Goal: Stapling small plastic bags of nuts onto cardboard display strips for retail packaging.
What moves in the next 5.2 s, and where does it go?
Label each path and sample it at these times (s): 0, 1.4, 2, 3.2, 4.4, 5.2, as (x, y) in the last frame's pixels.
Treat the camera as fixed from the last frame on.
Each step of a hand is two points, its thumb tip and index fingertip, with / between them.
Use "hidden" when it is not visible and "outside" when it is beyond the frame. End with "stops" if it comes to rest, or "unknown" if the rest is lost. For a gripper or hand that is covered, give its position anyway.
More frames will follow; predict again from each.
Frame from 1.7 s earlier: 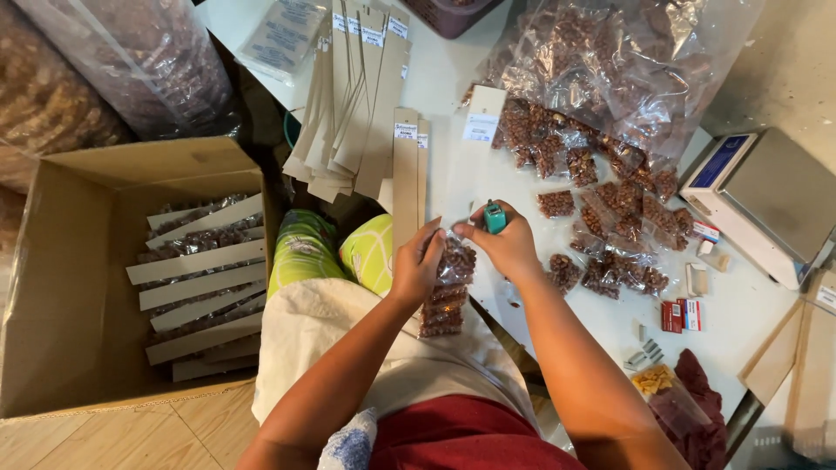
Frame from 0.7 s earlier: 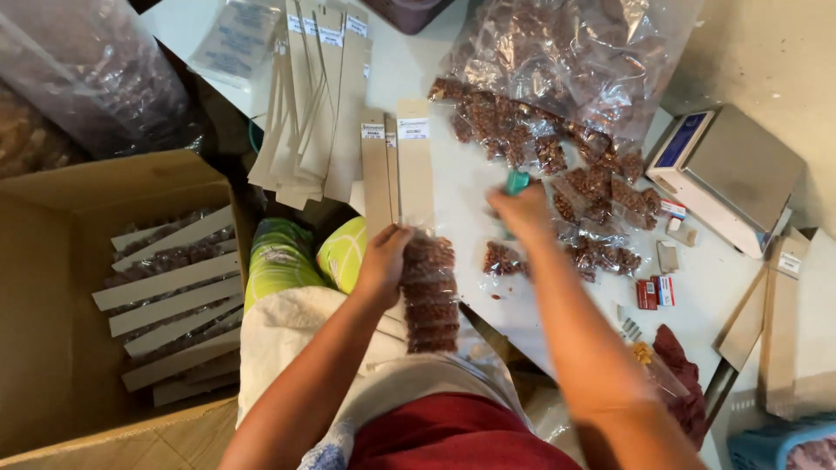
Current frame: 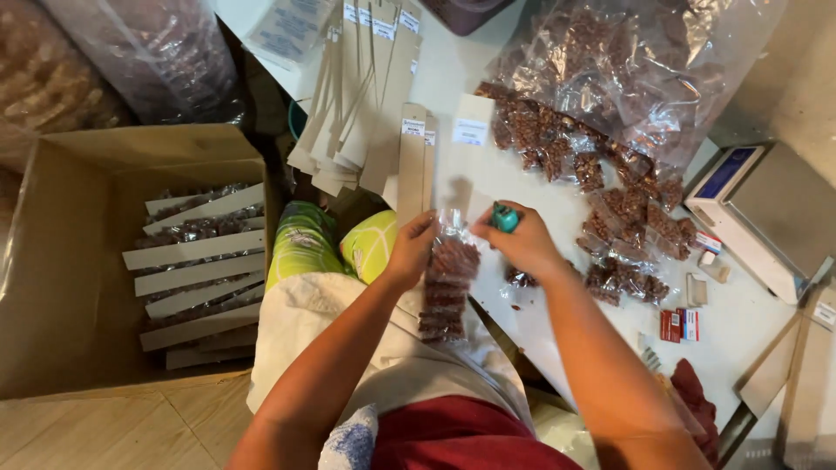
teal stapler: (504, 218) (528, 299) (503, 205) (535, 265) (495, 184) (614, 207)
cardboard strip with nut packets: (456, 222) (418, 228) (453, 226) (435, 231) (461, 235) (438, 237)
small nut packet: (453, 256) (427, 244) hidden hidden hidden hidden
small nut packet: (520, 275) (520, 268) (450, 236) hidden hidden hidden
small nut packet: (567, 276) (567, 276) (567, 276) hidden (464, 242) (443, 227)
left hand: (447, 220)/(452, 215) (414, 217)/(410, 214) (436, 207)/(447, 208) (437, 205)/(427, 202) (458, 213)/(464, 182) (441, 190)/(432, 185)
right hand: (475, 235)/(479, 228) (537, 315)/(536, 285) (477, 215)/(479, 213) (531, 278)/(549, 269) (542, 155)/(515, 166) (589, 213)/(592, 210)

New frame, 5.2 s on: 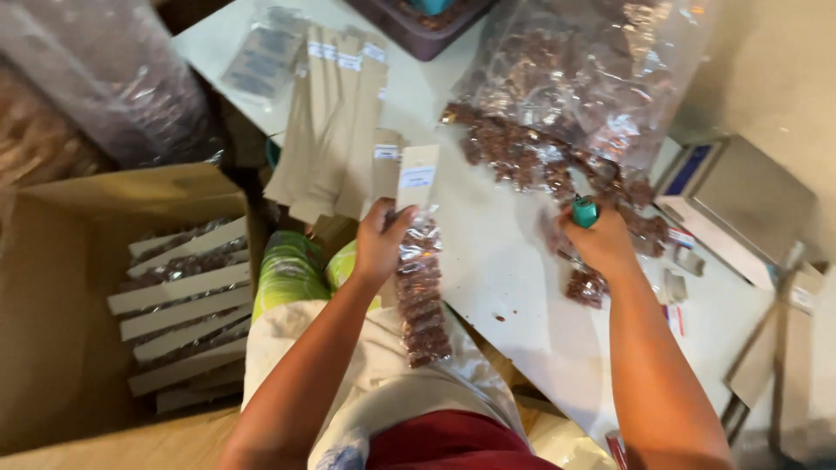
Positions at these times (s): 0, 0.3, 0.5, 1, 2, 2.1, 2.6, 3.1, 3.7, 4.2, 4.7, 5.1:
teal stapler: (585, 211) (488, 190) (481, 185) (470, 176) (574, 198) (570, 200) (565, 274) (557, 272) (523, 255) (482, 244) (487, 224) (470, 220)
cardboard strip with nut packets: (419, 255) (428, 250) (430, 247) (428, 253) (132, 316) (165, 335) (197, 344) stops
labelled cardboard strip: (385, 167) (385, 167) (385, 167) (385, 167) (385, 167) (385, 167) (385, 167) (380, 209) (379, 157) (443, 144) (429, 131) (444, 129)
small nut packet: (559, 235) (431, 230) (433, 229) (438, 232) hidden hidden hidden hidden hidden hidden hidden hidden
small nut packet: hidden hidden hidden hidden hidden hidden hidden (544, 241) (530, 240) (441, 281) (446, 273) (442, 257)
left hand: (416, 210)/(408, 205) (420, 193)/(427, 192) (421, 193)/(431, 187) (431, 211)/(433, 180) (120, 331)/(99, 344) (209, 339)/(205, 317) (412, 274)/(378, 269) (369, 265)/(365, 269) (382, 264)/(385, 257) (433, 241)/(439, 244) (431, 246)/(434, 238) (429, 246)/(427, 225)
right hand: (563, 219)/(565, 216) (455, 200)/(460, 195) (445, 194)/(453, 188) (494, 114)/(472, 136) (545, 184)/(564, 178) (546, 183)/(553, 177) (549, 263)/(555, 262) (566, 296)/(563, 242) (522, 271)/(536, 255) (448, 264)/(460, 248) (448, 252)/(468, 236) (488, 171)/(460, 196)

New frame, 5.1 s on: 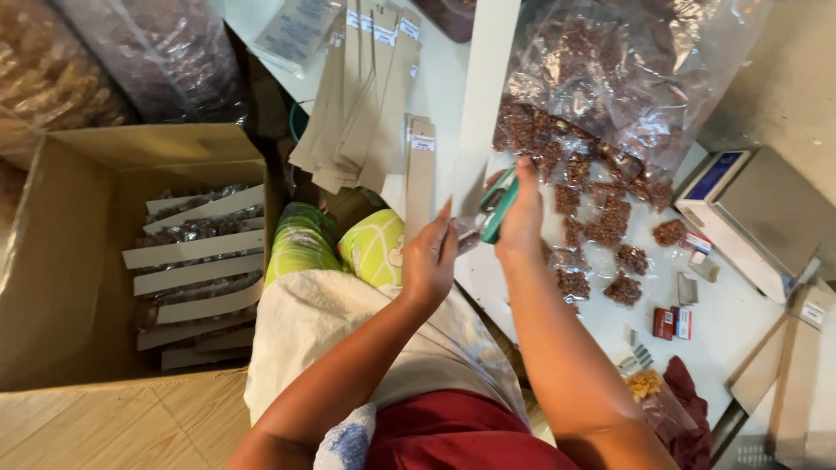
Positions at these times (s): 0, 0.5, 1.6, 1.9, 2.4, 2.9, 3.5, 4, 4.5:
teal stapler: (498, 205) (534, 214) (534, 205) (516, 202) (576, 232) (567, 244) (543, 208) (525, 209) (589, 223)
labelled cardboard strip: (483, 111) (496, 130) (517, 108) (567, 115) (480, 136) (483, 142) (543, 109) (595, 140) (426, 197)
small nut packet: (465, 240) (473, 265) hidden hidden hidden hidden hidden hidden hidden
small nut packet: hidden hidden hidden hidden (534, 249) (504, 273) (478, 246) (494, 254) (430, 284)
left hand: (455, 227)/(454, 206) (468, 237)/(466, 223) (471, 222)/(473, 203) (477, 225)/(487, 191) (455, 240)/(453, 225) (466, 229)/(464, 221) (481, 214)/(479, 198) (495, 231)/(508, 197) (434, 250)/(424, 253)
right hand: (521, 158)/(490, 180) (514, 210)/(519, 218) (497, 215)/(512, 216) (561, 151)/(531, 164) (554, 248)/(580, 236) (537, 261)/(538, 248) (517, 198)/(521, 205) (564, 169)/(528, 184) (580, 232)/(597, 226)

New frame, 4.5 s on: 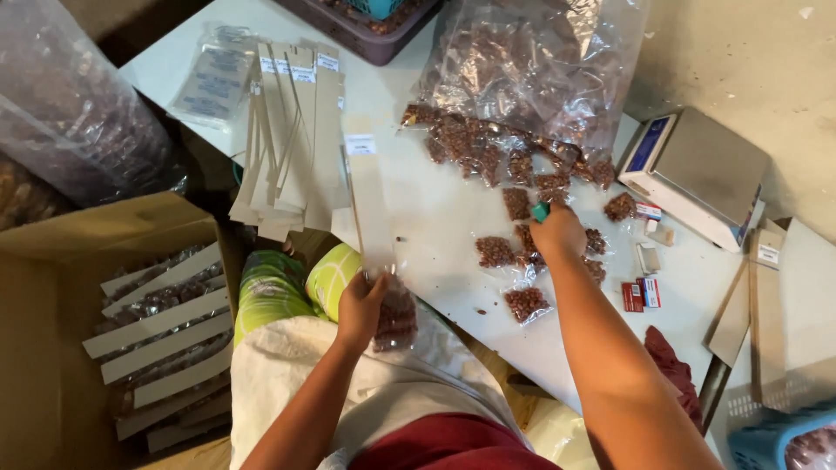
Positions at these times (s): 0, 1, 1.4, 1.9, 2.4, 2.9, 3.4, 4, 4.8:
teal stapler: (541, 211) (452, 215) (428, 230) (561, 200) (520, 215) (446, 232) (426, 223) (507, 189) (435, 224)
labelled cardboard strip: (374, 222) (403, 172) (443, 177) (388, 233) (394, 224) (401, 208) (439, 198) (384, 249) (400, 228)
left hand: (390, 274)/(384, 277) (400, 261)/(399, 244) (405, 265)/(403, 228) (394, 269)/(391, 267) (399, 268)/(393, 255) (397, 252)/(404, 245) (399, 257)/(398, 230) (388, 258)/(383, 258) (388, 249)/(392, 237)
right hand: (534, 222)/(550, 212) (433, 194)/(437, 204) (445, 183)/(427, 208) (528, 211)/(552, 215) (502, 238)/(499, 225) (415, 251)/(429, 245) (444, 174)/(431, 175) (504, 194)/(515, 178) (409, 234)/(419, 230)

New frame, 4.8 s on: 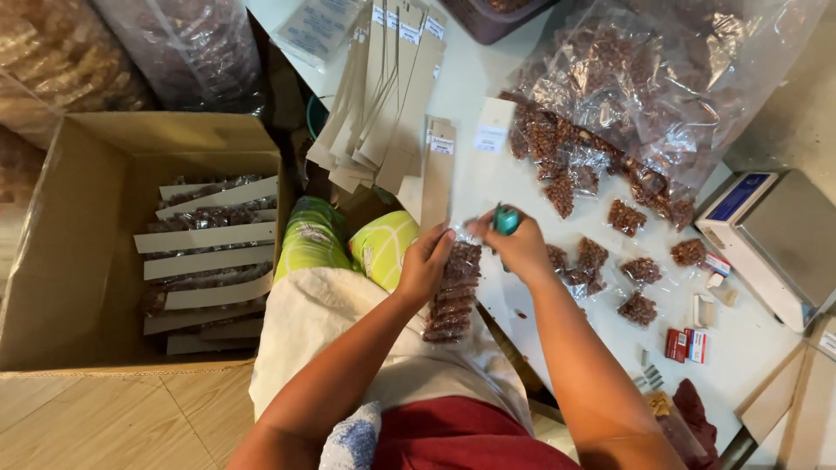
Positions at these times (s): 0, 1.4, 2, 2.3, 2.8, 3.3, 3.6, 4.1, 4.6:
teal stapler: (506, 221) (507, 218) (499, 203) (490, 204) (557, 184) (501, 212) (533, 197) (493, 190) (546, 215)
labelled cardboard strip: (470, 215) (457, 230) (470, 228) (475, 228) (438, 238) (456, 229) (456, 225) (467, 237) (444, 236)
small nut packet: (559, 196) (559, 196) (559, 196) (559, 196) (532, 199) (462, 228) (456, 227) (471, 241) (451, 223)
left hand: (456, 232)/(460, 222) (449, 220)/(453, 218) (458, 223)/(462, 206) (470, 233)/(468, 202) (447, 221)/(432, 214) (453, 204)/(456, 200) (444, 205)/(446, 192) (467, 218)/(469, 186) (445, 194)/(439, 194)
right hand: (477, 224)/(487, 222) (485, 237)/(489, 228) (523, 156)/(502, 175) (515, 161)/(501, 172) (523, 200)/(546, 193) (471, 211)/(483, 222) (526, 169)/(519, 182) (528, 143)/(508, 165) (548, 228)/(556, 210)

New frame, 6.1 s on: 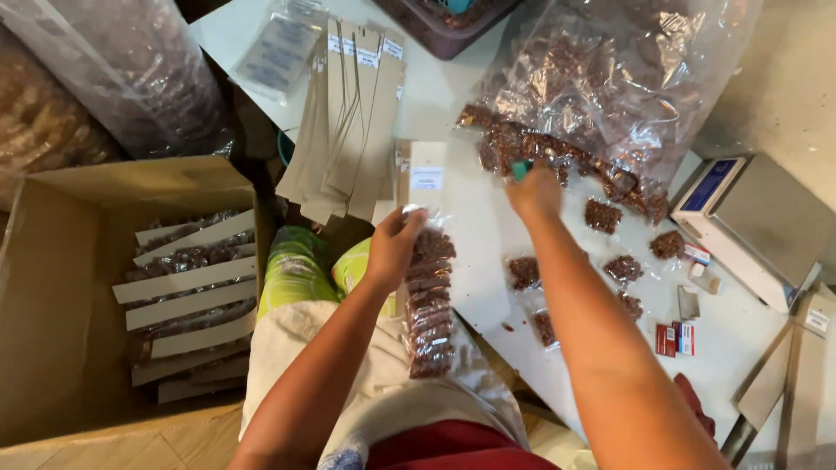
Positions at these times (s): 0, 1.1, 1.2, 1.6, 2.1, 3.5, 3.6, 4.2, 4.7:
teal stapler: (520, 170) (492, 189) (479, 191) (476, 192) (568, 256) (644, 291) (650, 292) (578, 263) (557, 251)
labelled cardboard strip: (427, 258) (428, 259) (428, 260) (435, 268) (245, 294) (202, 333) stops
labelled cardboard strip: (407, 189) (407, 189) (407, 189) (407, 189) (407, 189) (407, 189) (407, 189) (408, 220) (392, 216)
small nut packet: (568, 260) (568, 260) (568, 260) (568, 260) (568, 260) (568, 260) (568, 260) (568, 260) (530, 260)
left hand: (431, 213)/(423, 207) (428, 209)/(431, 196) (431, 215)/(434, 197) (441, 221)/(443, 196) (254, 271)/(247, 265) (438, 414)/(465, 410) (432, 399)/(457, 400) (417, 298)/(381, 278) (376, 262)/(371, 262)
right hand: (507, 188)/(523, 171) (479, 166)/(480, 170) (496, 145)/(485, 161) (504, 153)/(484, 167) (577, 231)/(571, 228) (664, 271)/(660, 271) (661, 271)/(659, 270) (552, 272)/(574, 277) (538, 255)/(540, 250)

